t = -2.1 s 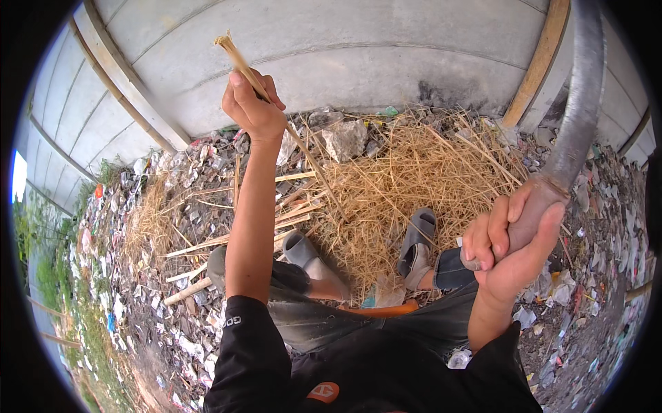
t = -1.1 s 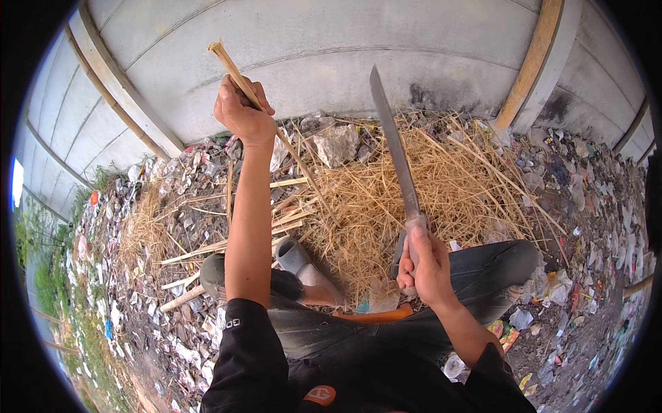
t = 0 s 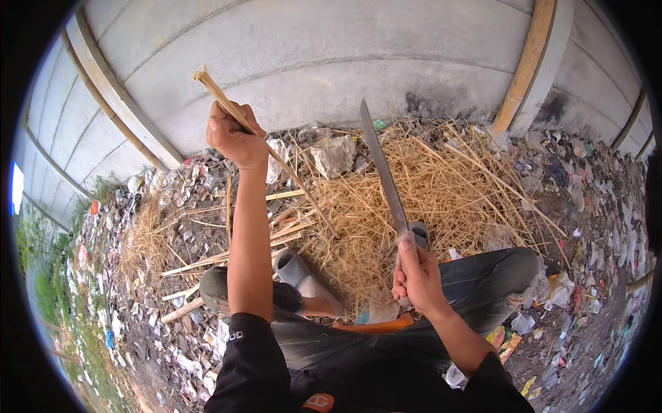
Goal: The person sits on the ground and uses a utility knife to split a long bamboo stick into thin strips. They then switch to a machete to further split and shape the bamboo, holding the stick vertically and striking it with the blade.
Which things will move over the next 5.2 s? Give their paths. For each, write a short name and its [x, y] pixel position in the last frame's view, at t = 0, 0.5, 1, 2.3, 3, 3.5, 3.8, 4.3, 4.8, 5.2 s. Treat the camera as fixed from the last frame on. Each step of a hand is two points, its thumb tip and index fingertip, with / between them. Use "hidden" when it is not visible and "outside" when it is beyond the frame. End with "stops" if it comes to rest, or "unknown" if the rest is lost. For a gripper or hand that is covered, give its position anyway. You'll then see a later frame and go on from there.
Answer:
long bamboo strip: [274, 155] [277, 152] [280, 159] [286, 162] [244, 197] [242, 205] [232, 218] [223, 218] [270, 200] [306, 188]
machete: [391, 196] [372, 258] [330, 239] [334, 237] [587, 235] [499, 308] [491, 314] [491, 314] hidden hidden
blue utility knife: hidden hidden hidden hidden hidden [440, 338] [433, 333] [462, 300] [499, 245] [376, 187]
left hand: [201, 121]/[238, 117] [203, 117]/[242, 111] [226, 92]/[245, 114] [253, 72]/[255, 104] [160, 143]/[182, 144] [231, 187]/[234, 189] [212, 206]/[216, 205] [161, 255]/[164, 246] [223, 266]/[226, 253] [251, 250]/[259, 230]
right hand: [404, 243]/[398, 266] [374, 278]/[371, 296] [358, 282]/[358, 295] [373, 280]/[371, 297] [563, 265]/[553, 272] [480, 327]/[489, 324] [438, 341]/[440, 336] [431, 335]/[439, 329] [498, 232]/[502, 228] [349, 156]/[351, 151]

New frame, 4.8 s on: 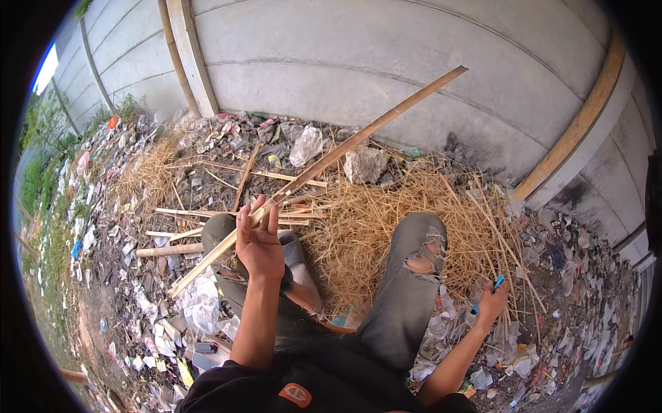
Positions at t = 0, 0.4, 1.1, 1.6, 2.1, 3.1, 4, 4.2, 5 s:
long bamboo strip: [310, 173] [355, 173] [371, 163] [365, 178] [355, 180] [354, 194] [359, 195] [356, 196] [356, 223]
blue utility knife: [489, 293] [424, 191] [396, 151] [393, 156] [387, 166] [399, 154] [365, 202] [365, 202] [457, 161]
left hand: [238, 216]/[246, 205] [280, 209]/[295, 194] [368, 188]/[373, 181] [356, 192]/[360, 197] [353, 193]/[354, 191] [349, 213]/[346, 203] [351, 215]/[352, 208] [349, 214]/[351, 212] [302, 274]/[313, 264]
right hand: [490, 282]/[496, 280] [409, 158]/[408, 157] [377, 140]/[387, 152] [391, 160]/[388, 171] [381, 173]/[389, 182] [387, 161]/[402, 180] [359, 208]/[374, 220] [358, 206]/[375, 214] [464, 158]/[466, 179]

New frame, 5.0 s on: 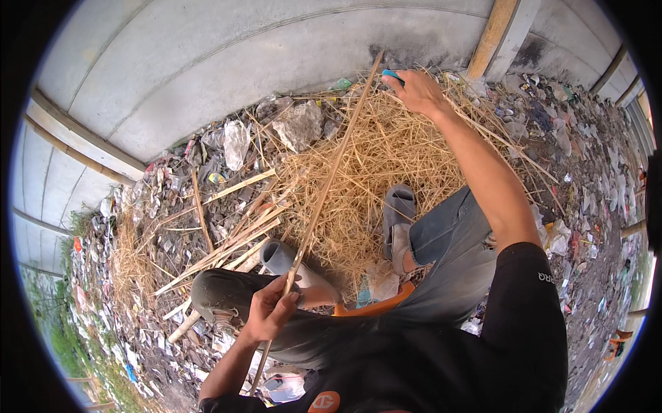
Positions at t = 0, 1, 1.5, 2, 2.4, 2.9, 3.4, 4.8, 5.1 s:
long bamboo strip: [317, 215] [311, 188] [322, 215] [365, 240] [289, 209] [307, 169] [316, 170] [289, 214] [310, 204]
blue utility knife: [392, 76] [371, 121] [388, 88] [456, 47] [437, 65] [348, 158] [338, 187] [419, 66] [383, 93]
left hand: [294, 303]/[300, 283] [304, 286]/[300, 261] [304, 315]/[296, 290] [303, 348]/[300, 328] [295, 316]/[290, 298] [317, 240]/[301, 217] [327, 219]/[311, 199] [289, 328]/[284, 312] [298, 321]/[294, 305]
right hand: [399, 68]/[413, 89] [364, 129]/[385, 138] [382, 90]/[394, 107] [446, 51]/[450, 74] [429, 62]/[437, 83] [338, 169]/[364, 172] [331, 199]/[356, 188] [413, 64]/[423, 83] [376, 98]/[390, 107]

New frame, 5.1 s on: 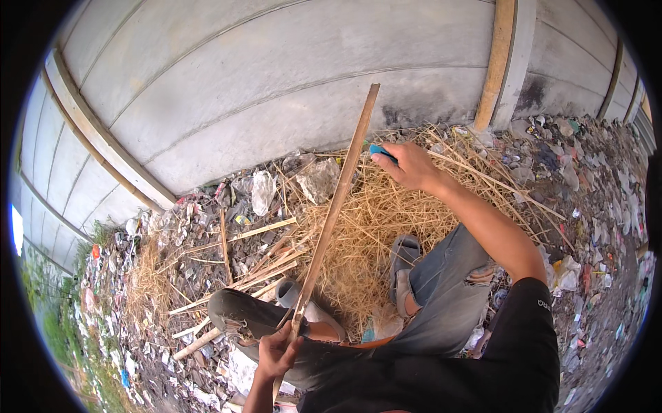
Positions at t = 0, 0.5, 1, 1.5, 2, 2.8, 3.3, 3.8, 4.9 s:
long bamboo strip: [322, 243] [328, 253] [331, 262] [344, 256] [347, 248] [335, 220] [333, 221] [337, 234] [320, 231]
blue utility knife: [382, 153] [395, 139] [441, 116] [424, 127] [415, 129] [346, 211] [339, 239] [369, 153] [330, 241]
left hand: [300, 339]/[299, 326] [296, 351]/[296, 338] [297, 360]/[297, 350] [304, 355]/[304, 344] [317, 347]/[317, 333] [332, 265]/[337, 244] [331, 251]/[329, 248] [328, 275]/[324, 270] [314, 264]/[309, 247]
right hand: [375, 158]/[389, 165] [390, 140]/[399, 151] [429, 114]/[430, 131] [404, 121]/[409, 133] [392, 133]/[398, 138] [338, 224]/[357, 226] [331, 247]/[354, 246] [363, 157]/[383, 177] [328, 251]/[351, 244]

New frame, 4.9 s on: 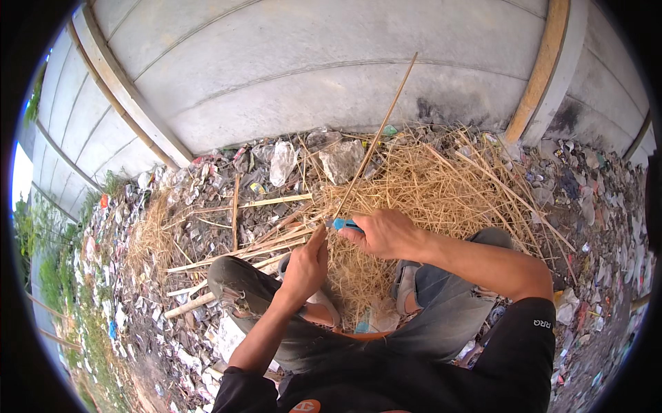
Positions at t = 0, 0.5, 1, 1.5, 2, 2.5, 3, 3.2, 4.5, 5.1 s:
long bamboo strip: [337, 212] [347, 247] [302, 235] [296, 224] [330, 217] [329, 231] [313, 285] [304, 256] [345, 239] [326, 216]
blue utility knife: [345, 224] [451, 120] [415, 152] [394, 187] [344, 226] [368, 176] [469, 120] [429, 124] [396, 130] [410, 163]
left hand: [325, 245]/[323, 227] [290, 316]/[289, 301] [292, 282]/[300, 272] [293, 243]/[301, 236] [326, 244]/[321, 230] [315, 266]/[312, 246] [271, 346]/[272, 331] [278, 325]/[276, 309] [331, 278]/[329, 258] [323, 254]/[330, 247]
right hand: [342, 234]/[366, 231] [446, 120]/[457, 147] [411, 153]/[430, 171] [389, 197]/[411, 204] [338, 233]/[360, 235] [361, 182]/[380, 195] [464, 120]/[471, 140] [424, 127]/[438, 140] [393, 132]/[404, 159] [397, 173]/[420, 184]

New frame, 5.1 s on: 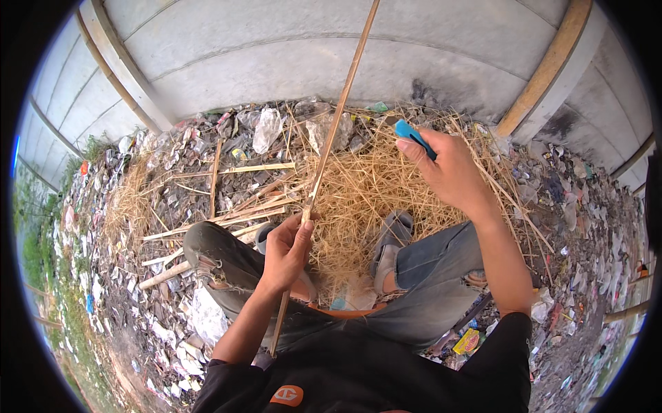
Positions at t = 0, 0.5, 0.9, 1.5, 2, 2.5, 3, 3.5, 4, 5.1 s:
long bamboo strip: [317, 184] [320, 182] [322, 195] [313, 242] [272, 209] [283, 180] [246, 180] [314, 180] [320, 190] [310, 183]
blue utility knife: [414, 137] [331, 205] [331, 215] [410, 119] [401, 128] [328, 209] [365, 191] [362, 180] [334, 202] [350, 187]
left hand: [310, 224]/[317, 218] [314, 219]/[316, 222] [312, 229]/[309, 232] [273, 307]/[277, 298] [267, 291]/[259, 287] [313, 215]/[290, 209] [280, 219]/[258, 211] [310, 205]/[312, 209] [317, 220]/[310, 205] [297, 237]/[296, 239]
right hand: [400, 145]/[421, 160] [323, 214]/[349, 220] [327, 220]/[350, 219] [404, 121]/[414, 151] [388, 133]/[404, 147] [326, 218]/[342, 205] [359, 203]/[378, 196] [354, 188]/[375, 189] [331, 206]/[357, 211] [340, 197]/[365, 204]

